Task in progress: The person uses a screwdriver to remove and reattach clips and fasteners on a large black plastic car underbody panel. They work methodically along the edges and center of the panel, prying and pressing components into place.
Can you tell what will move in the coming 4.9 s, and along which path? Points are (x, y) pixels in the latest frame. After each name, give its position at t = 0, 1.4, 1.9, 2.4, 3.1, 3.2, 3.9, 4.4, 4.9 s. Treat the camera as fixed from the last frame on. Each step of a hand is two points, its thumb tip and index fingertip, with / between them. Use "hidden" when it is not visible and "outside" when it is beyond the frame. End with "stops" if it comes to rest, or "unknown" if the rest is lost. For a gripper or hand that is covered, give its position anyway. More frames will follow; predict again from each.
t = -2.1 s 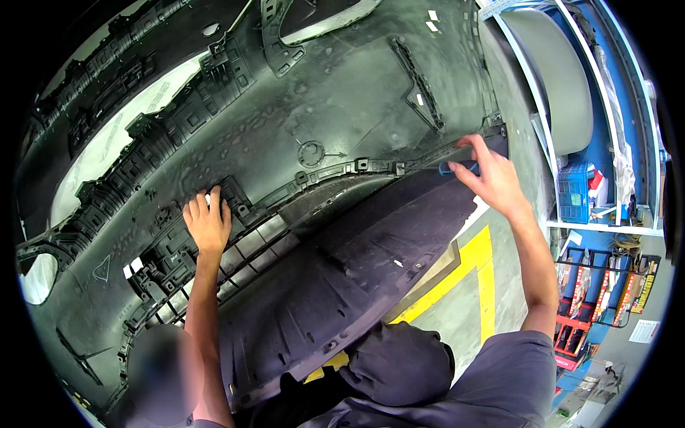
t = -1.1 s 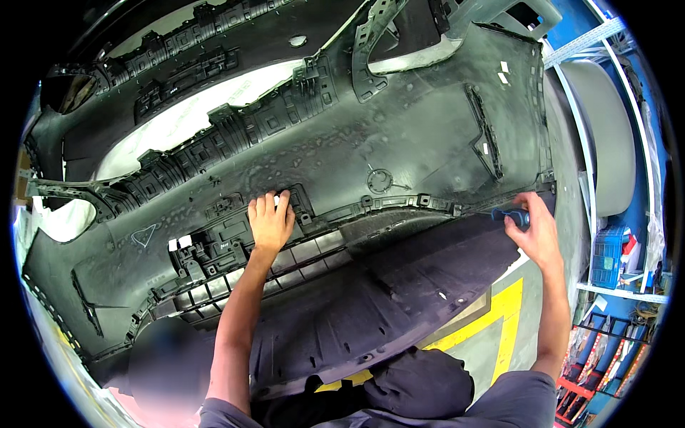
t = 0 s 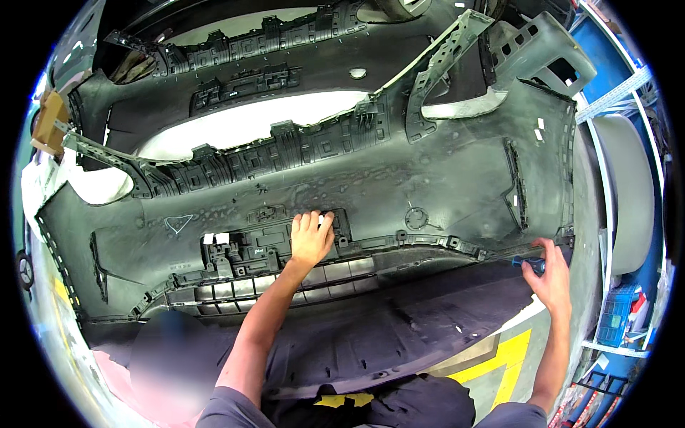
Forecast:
right hand: (527, 264)/(538, 246) (528, 262)/(534, 253) (531, 261)/(541, 251) (529, 265)/(538, 254) (534, 261)/(540, 250) (534, 258)/(542, 247) (534, 257)/(543, 244) (526, 277)/(532, 264) (509, 262)/(508, 260)

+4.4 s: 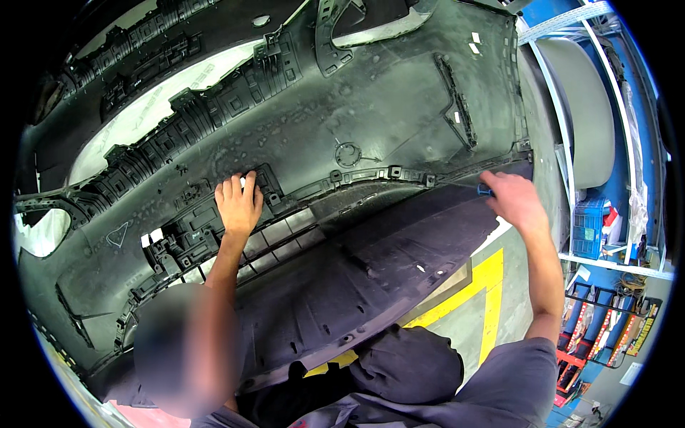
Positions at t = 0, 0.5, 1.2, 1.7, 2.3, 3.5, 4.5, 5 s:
blue and black screwdriver: (485, 190) (490, 181) (490, 181) (490, 181) (490, 181) hidden (543, 173) (575, 209)
left hand: (255, 188)/(251, 171) (255, 188)/(251, 171) (255, 189)/(252, 172) (258, 188)/(256, 174) (276, 193)/(278, 178) (263, 190)/(257, 166) (532, 163)/(517, 167) (582, 165)/(561, 162)
right hand: (486, 200)/(490, 185) (463, 185)/(462, 183) (440, 180)/(439, 173) (441, 171)/(440, 167) (231, 166)/(247, 162) (218, 188)/(227, 175) (518, 188)/(513, 163) (566, 218)/(531, 215)

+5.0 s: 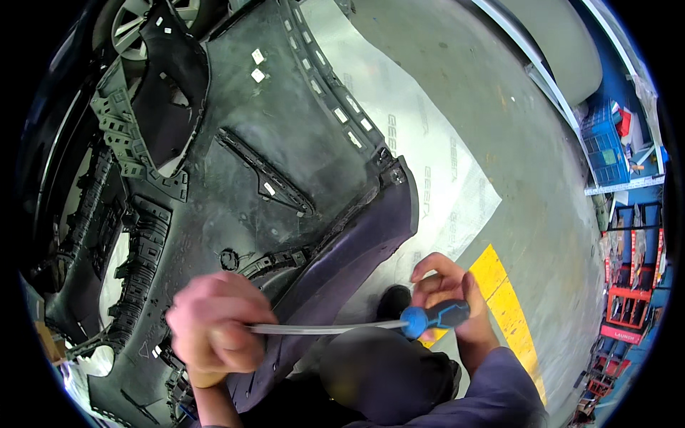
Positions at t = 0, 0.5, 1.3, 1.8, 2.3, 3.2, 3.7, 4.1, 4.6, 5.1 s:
blue and black screwdriver: (412, 322) (506, 200) (373, 196) (387, 201) (398, 201) (405, 156) (413, 169) (400, 163) (408, 163) (408, 163)
large black plastic bumper panel: (219, 251) (219, 251) (210, 268) (222, 265) (231, 259) (224, 262) (229, 262) stops
small black fastener: hidden hidden hidden hidden hidden (359, 183) (359, 183) (363, 188) (373, 180) (378, 178)
left hand: (232, 331)/(245, 302) (439, 245)/(442, 213) (435, 247)/(395, 252) (454, 243)/(412, 263) (450, 237)/(414, 255) (427, 248)/(407, 245) (435, 242)/(411, 243) (438, 240)/(412, 245) (438, 243)/(410, 251) (431, 249)/(416, 243)
right hand: (478, 274)/(407, 282) (497, 188)/(487, 189) (420, 153)/(414, 163) (427, 151)/(420, 161) (437, 150)/(429, 161) (441, 108)/(428, 116) (446, 122)/(447, 130) (433, 119)/(429, 121) (453, 119)/(453, 131) (448, 111)/(449, 129)

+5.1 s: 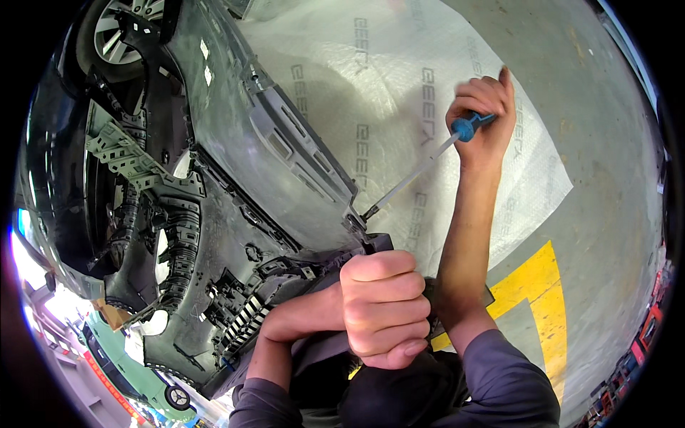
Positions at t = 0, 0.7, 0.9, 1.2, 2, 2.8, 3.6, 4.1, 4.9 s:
blue and black screwdriver: (459, 133) (454, 136) (450, 135) (457, 136) (454, 135) (455, 141) (451, 138) (455, 139) (448, 143)
small black fastener: (363, 218) (365, 215) (365, 213) (369, 210) (368, 209) (373, 210) stops
right hand: (508, 74)/(508, 105) (483, 89)/(454, 101) (479, 88)/(449, 103) (481, 86)/(454, 103) (488, 82)/(461, 99) (484, 89)/(454, 108) (479, 103)/(454, 103) (486, 100)/(458, 103) (475, 112)/(450, 120)

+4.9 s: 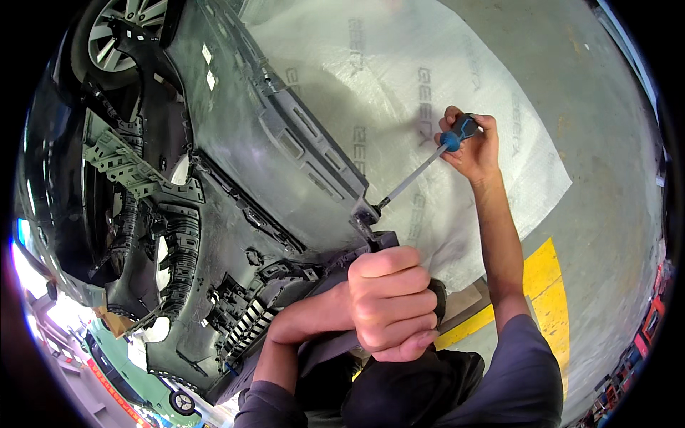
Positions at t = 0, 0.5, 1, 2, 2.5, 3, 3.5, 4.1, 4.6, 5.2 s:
blue and black screwdriver: (448, 143) (480, 150) (525, 228) hidden hidden hidden (446, 220) (446, 220) hidden hidden
blue-handled clip pry tool: (231, 367) (231, 367) (231, 367) (231, 367) (231, 355) (228, 365) (208, 335) (330, 290) (335, 279) (294, 313)
large black plastic bumper panel: (237, 278) (239, 284) (247, 278) (247, 278) (247, 278) (247, 278) (247, 278) (245, 307) (274, 306) (269, 251)
small black fastener: (377, 210) (428, 183) hidden hidden hidden hidden hidden hidden hidden hidden
left hand: (429, 324)/(413, 311) (440, 329)/(425, 303) (407, 336)/(400, 320) (186, 302)/(184, 303) (244, 354)/(240, 353) (222, 354)/(229, 356) (223, 323)/(223, 314) (337, 285)/(330, 273) (329, 276)/(324, 262) (274, 387)/(236, 347)
right hand: (476, 112)/(451, 121) (500, 129)/(479, 135) (568, 190)/(546, 183) (472, 184)/(469, 175) (464, 206)/(464, 196) (472, 195)/(475, 181) (374, 147)/(394, 101) (358, 173)/(360, 140) (391, 174)/(384, 143) (298, 344)/(289, 310)

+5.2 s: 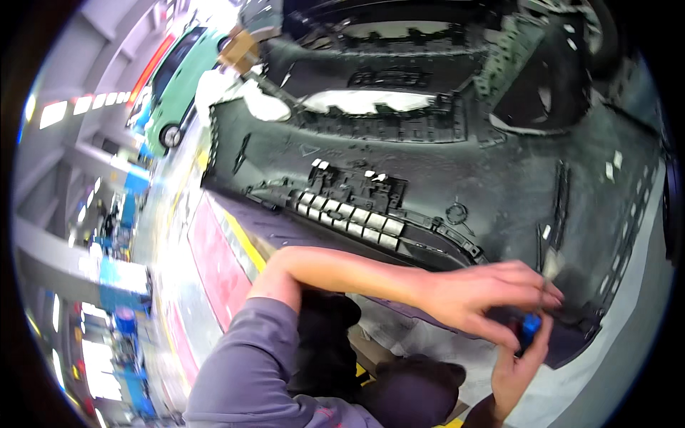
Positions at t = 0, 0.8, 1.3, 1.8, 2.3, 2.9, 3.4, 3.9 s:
blue-handled clip pry tool: (534, 317) (322, 196) (292, 193) (237, 153) (204, 156) (208, 164) (209, 162) (240, 189)
large black plastic bumper panel: (385, 198) (385, 198) (246, 171) (261, 171) (262, 166) (230, 162) (232, 163) (240, 170)
left hand: (502, 344)/(544, 303) (193, 182)/(197, 184) (211, 190)/(213, 180) (211, 188)/(212, 180) (217, 189)/(212, 189) (212, 192)/(211, 187) (211, 187)/(212, 184) (205, 179)/(206, 184)
right hand: (506, 330)/(528, 310) (318, 201)/(327, 206) (279, 193)/(281, 191) (245, 161)/(252, 162) (214, 165)/(225, 166) (211, 174)/(219, 177) (209, 170)/(216, 176) (236, 192)/(245, 193)

